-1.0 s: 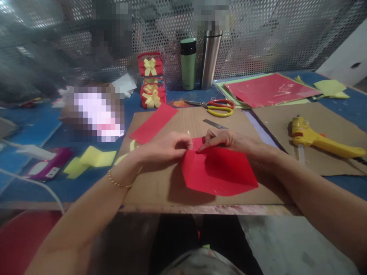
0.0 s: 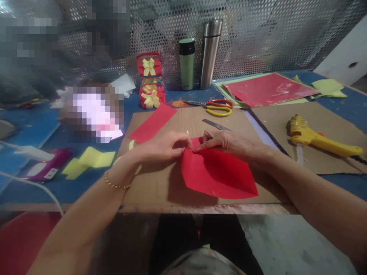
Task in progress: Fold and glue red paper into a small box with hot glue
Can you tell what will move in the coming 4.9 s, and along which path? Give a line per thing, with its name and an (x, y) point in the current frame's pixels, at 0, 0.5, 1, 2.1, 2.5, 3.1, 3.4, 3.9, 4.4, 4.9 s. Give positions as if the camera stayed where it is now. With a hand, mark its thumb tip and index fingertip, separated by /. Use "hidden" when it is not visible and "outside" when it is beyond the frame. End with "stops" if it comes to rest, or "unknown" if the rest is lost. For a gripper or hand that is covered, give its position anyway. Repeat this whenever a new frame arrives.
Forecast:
large creased red paper sheet: (218, 171) (227, 172) (228, 179) (230, 176) (226, 175) (222, 177) (222, 175) (214, 181) (218, 171) (213, 180)
left hand: (185, 153)/(190, 153) (177, 162)/(177, 163) (183, 161)/(178, 163) (180, 160)/(187, 157) (181, 155)/(188, 158) (181, 153)/(184, 161) (185, 155)/(184, 162) (185, 157)/(184, 167) (186, 154)/(184, 163) (192, 150)/(200, 158)
right hand: (204, 151)/(194, 156) (203, 152)/(202, 159) (205, 155)/(196, 156) unknown

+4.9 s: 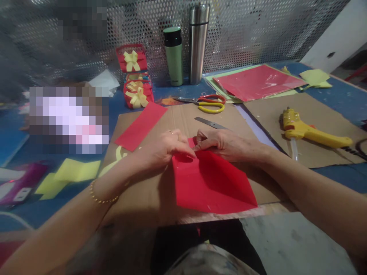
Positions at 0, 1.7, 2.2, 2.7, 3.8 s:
large creased red paper sheet: (210, 183) (172, 176) (168, 179) (181, 178) (200, 163)
left hand: (185, 153)/(195, 161) (188, 146)/(188, 158) unknown
right hand: (200, 151)/(192, 160) (208, 139)/(195, 140) (205, 140)/(191, 141) (208, 142)/(196, 145) (202, 155)/(205, 159)

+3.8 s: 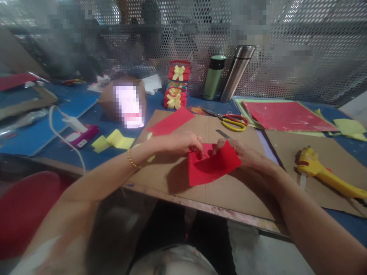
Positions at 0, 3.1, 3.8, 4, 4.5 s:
large creased red paper sheet: (211, 164) (219, 162) (220, 164) (221, 165) (223, 171)
left hand: (192, 152)/(202, 163) (200, 156)/(197, 152) stops
right hand: (215, 158)/(217, 162) (214, 151)/(212, 151) (213, 153)/(211, 152) (212, 151)/(214, 152) (203, 151)/(203, 152)

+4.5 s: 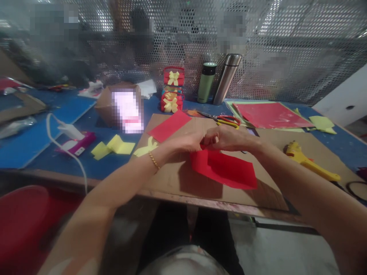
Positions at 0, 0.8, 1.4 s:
right hand: (204, 151)/(204, 152) (215, 150)/(211, 150) (214, 149)/(208, 151)

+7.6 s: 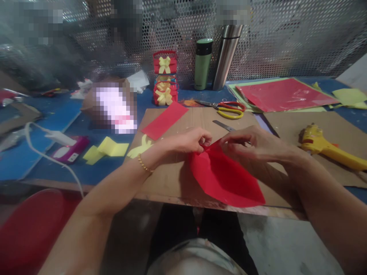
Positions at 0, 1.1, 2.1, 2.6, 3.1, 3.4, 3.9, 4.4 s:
large creased red paper sheet: (226, 177) (225, 162) (222, 157) (223, 159) (224, 160) (227, 165) (223, 169) (230, 175)
right hand: (228, 148)/(221, 151) (220, 146)/(216, 147) (217, 146)/(209, 150) (216, 147)/(208, 154) (217, 149)/(209, 155) (214, 151)/(209, 157) (213, 151)/(212, 156) (212, 158)/(210, 156)

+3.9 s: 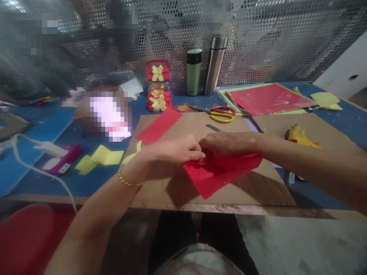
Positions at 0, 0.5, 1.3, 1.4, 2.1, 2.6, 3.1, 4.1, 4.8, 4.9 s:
large creased red paper sheet: (218, 172) (224, 177) (229, 184) (227, 188) (213, 176) (205, 170) (204, 172) (207, 180) (206, 166) (205, 166)
left hand: (204, 159)/(190, 164) (200, 161)/(188, 166) (199, 162)/(187, 164) (199, 162)/(189, 166) (210, 154)/(208, 132) (190, 151)/(202, 140) (200, 151)/(196, 155) (199, 153)/(192, 161) (190, 149)/(185, 154) (189, 150)/(187, 155)
right hand: (207, 155)/(207, 160) (208, 162)/(205, 160) (204, 160)/(204, 159) (205, 159)/(205, 159) (209, 149)/(209, 147) (215, 147)/(214, 145) (216, 148)/(214, 146) (210, 154)/(208, 152) (220, 149)/(208, 150) (219, 148)/(210, 149)

